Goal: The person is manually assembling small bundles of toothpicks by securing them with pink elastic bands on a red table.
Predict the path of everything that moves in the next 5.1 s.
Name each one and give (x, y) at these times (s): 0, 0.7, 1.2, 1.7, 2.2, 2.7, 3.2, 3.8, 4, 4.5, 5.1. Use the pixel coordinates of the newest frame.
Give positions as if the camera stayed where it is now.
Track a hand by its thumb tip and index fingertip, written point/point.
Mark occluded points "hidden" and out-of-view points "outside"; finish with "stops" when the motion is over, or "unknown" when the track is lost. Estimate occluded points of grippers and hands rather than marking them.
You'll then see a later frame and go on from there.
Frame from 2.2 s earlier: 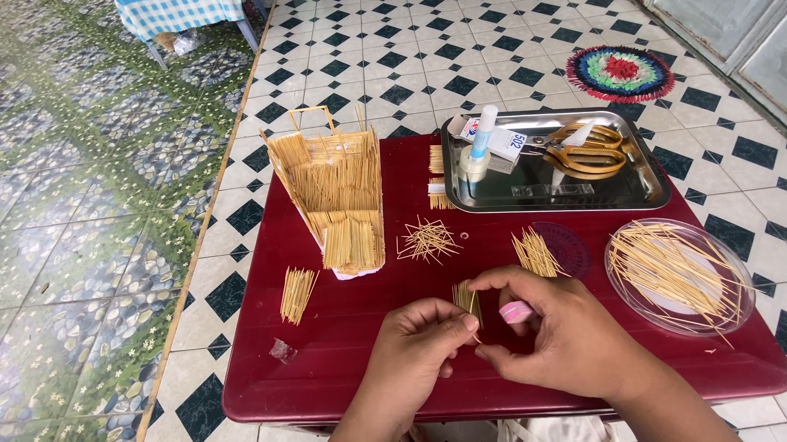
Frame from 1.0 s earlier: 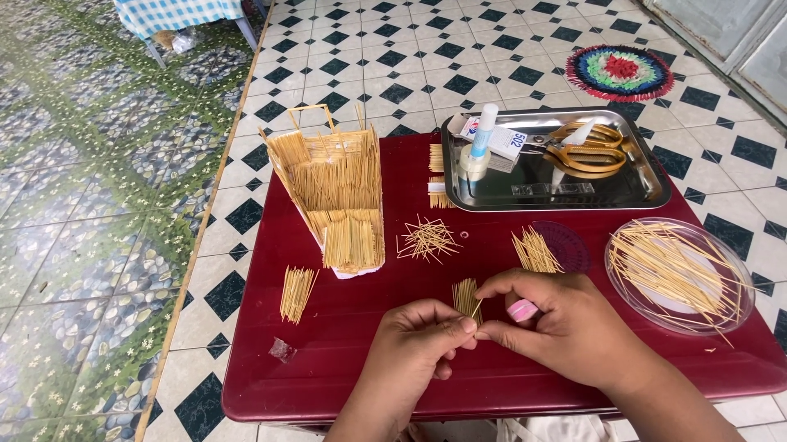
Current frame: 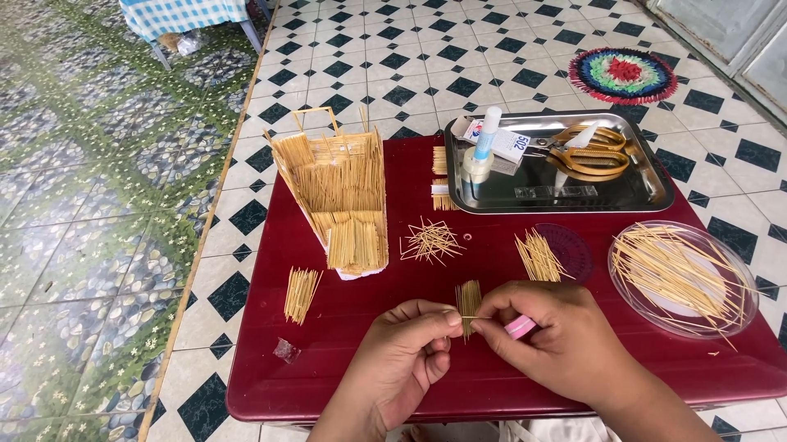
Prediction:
pink nail buffer: (520, 327) (540, 296) (521, 313) (496, 272) (516, 277) (558, 262) (582, 255) (690, 259) (685, 259) (696, 230) (694, 242)
single toothpick: (471, 318) (475, 302) (469, 309) hidden hidden hidden hidden hidden hidden hidden hidden
left hand: (460, 317)/(451, 309) (462, 320)/(471, 295) (460, 305)/(461, 305) (429, 292)/(431, 280) (405, 293)/(409, 267) (454, 305)/(452, 299) (433, 295)/(440, 282) (418, 286)/(431, 278) stops
right hand: (473, 330)/(479, 324) (488, 308)/(492, 310) (473, 322)/(475, 320) (478, 273)/(473, 275) (496, 279)/(488, 279) (536, 266)/(526, 258) (554, 257)/(544, 251) (670, 263)/(699, 282) (673, 256)/(697, 280) (685, 240)/(697, 257) (677, 251)/(701, 278)

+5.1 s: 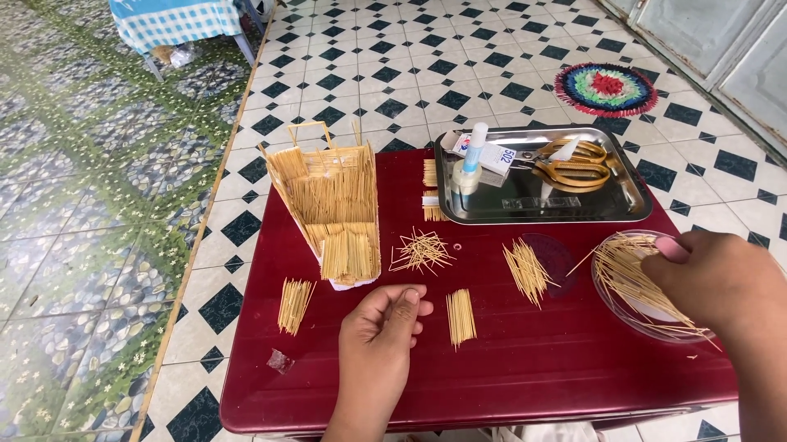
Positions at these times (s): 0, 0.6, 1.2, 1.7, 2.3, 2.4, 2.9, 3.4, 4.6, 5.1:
pink nail buffer: (671, 249) (605, 257) (583, 251) (506, 308) (496, 305) (486, 304) (489, 285) (473, 310) (491, 302) (500, 286)
single toothpick: (587, 255) (580, 262) (561, 247) (460, 308) (444, 311) (448, 310) (463, 317) (459, 324) stops
left hand: (411, 295)/(427, 290) (417, 296)/(431, 291) (416, 296)/(431, 291) (462, 316)/(468, 313) (449, 313)/(448, 305) (457, 319)/(455, 305) (464, 326)/(469, 324) (461, 327)/(468, 329) (464, 328)/(471, 330) (458, 328)/(465, 327)
right hand: (656, 258)/(679, 284) (597, 251)/(597, 258) (580, 251)/(591, 260) (465, 322)/(462, 330) (493, 314)/(491, 314) (487, 312)/(487, 324) (495, 293)/(493, 306) (477, 316)/(475, 332) (487, 299)/(489, 316) (503, 284)/(492, 294)

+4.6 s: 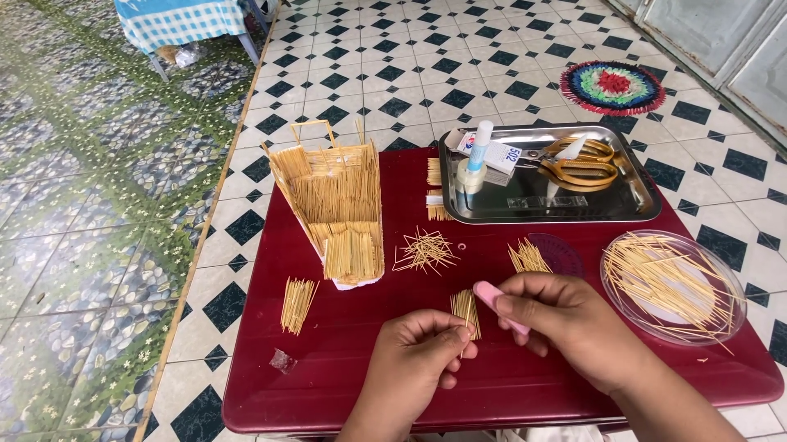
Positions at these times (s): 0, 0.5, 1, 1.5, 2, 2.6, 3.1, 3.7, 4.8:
pink nail buffer: (497, 303) (507, 287) (514, 287) (512, 290) (476, 318) (477, 316) (513, 297) (507, 327) (504, 328)
single toothpick: (466, 324) (462, 320) (440, 308) (467, 319) (466, 315) (466, 331) (462, 325) (468, 327) (471, 331)
left hand: (469, 330)/(476, 332) (463, 330)/(471, 329) (449, 312)/(452, 321) (465, 324)/(469, 325) (470, 328)/(472, 313) (469, 330)/(476, 330) (463, 326)/(473, 325) (471, 326)/(477, 331) (478, 332)/(477, 336)
right hand: (493, 300)/(495, 318) (509, 286)/(498, 295) (517, 278)/(501, 287) (512, 281)/(499, 293) (486, 323)/(483, 335) (491, 321)/(483, 330) (506, 282)/(504, 293) (468, 371)/(461, 290) (466, 375)/(460, 300)

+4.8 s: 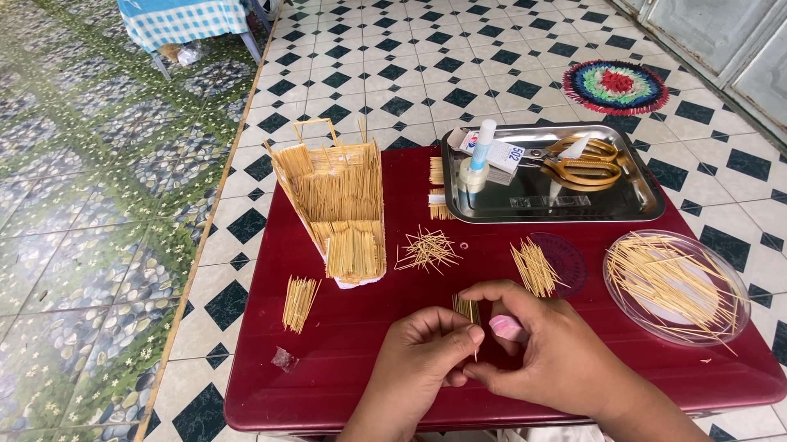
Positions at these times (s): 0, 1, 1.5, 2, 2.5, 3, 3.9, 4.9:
left hand: (480, 332)/(480, 336) (483, 331)/(475, 337) (471, 332)/(482, 333) (481, 330)/(476, 337) (479, 331)/(481, 336) (469, 323)/(474, 325) (450, 334)/(464, 311) (457, 333)/(462, 303)
right hand: (469, 375)/(463, 299) (470, 374)/(461, 300) (470, 375)/(460, 302) (469, 373)/(462, 299) (471, 371)/(461, 301) (469, 375)/(460, 286) (495, 325)/(482, 313) (491, 333)/(478, 320)

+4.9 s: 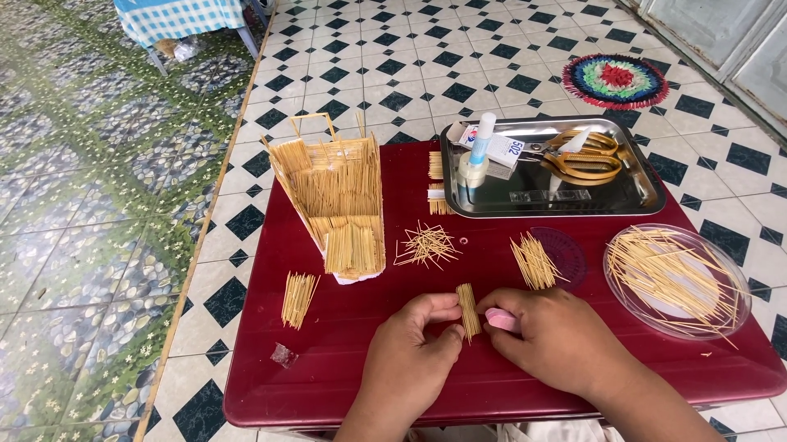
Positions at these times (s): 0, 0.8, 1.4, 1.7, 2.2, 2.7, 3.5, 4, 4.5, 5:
pink nail buffer: (502, 319) (502, 318) (502, 318) (501, 317) (668, 243) (658, 246) (608, 241) (514, 295) (489, 300) (488, 301)
single toothpick: hidden hidden hidden hidden hidden hidden (566, 244) (473, 305) (475, 322) (473, 323)
left hand: (457, 328)/(462, 298) (464, 329)/(463, 294) (466, 329)/(463, 293) (463, 329)/(462, 293) (454, 323)/(454, 293) (455, 323)/(454, 293) (463, 310)/(470, 297) (483, 322)/(476, 301) (481, 332)/(481, 329) (476, 332)/(482, 336)
right hand: (491, 328)/(478, 315) (491, 325)/(479, 313) (491, 323)/(479, 311) (492, 324)/(480, 308) (657, 238)/(681, 269) (635, 243)/(655, 263) (573, 256)/(570, 256) (482, 304)/(479, 309) (493, 306)/(490, 324) (491, 307)/(489, 324)

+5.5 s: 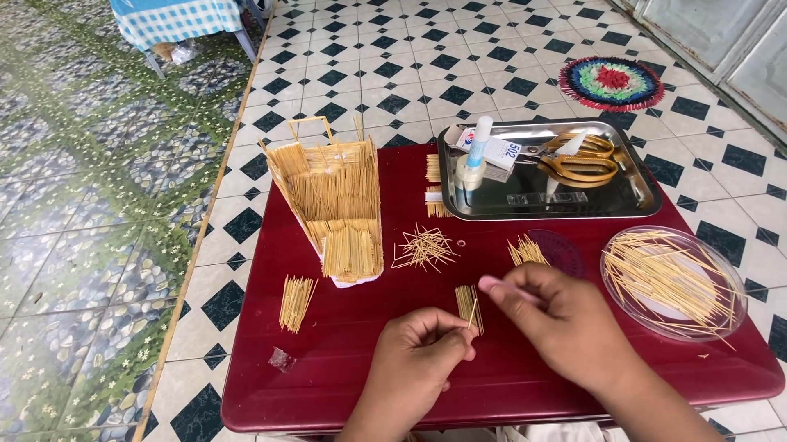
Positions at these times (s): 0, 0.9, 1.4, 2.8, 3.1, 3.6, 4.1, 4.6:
pink nail buffer: (494, 286) (493, 287) (477, 316) (509, 325) (507, 327) (504, 327) (505, 328) (565, 263)
single toothpick: (470, 322) (472, 319) (469, 331) (473, 326) (473, 328) (472, 330) (453, 309) hidden
left hand: (470, 332)/(479, 333) (477, 333)/(480, 333) (474, 333)/(481, 338) (477, 328)/(486, 331) (477, 331)/(476, 338) (474, 331)/(482, 338) (456, 313)/(458, 322) (447, 303)/(461, 299)
right hand: (494, 293)/(496, 308) (494, 294)/(504, 314) (484, 319)/(493, 339) (474, 364)/(465, 298) (473, 369)/(464, 300) (472, 369)/(465, 300) (467, 341)/(475, 322) (541, 270)/(575, 296)

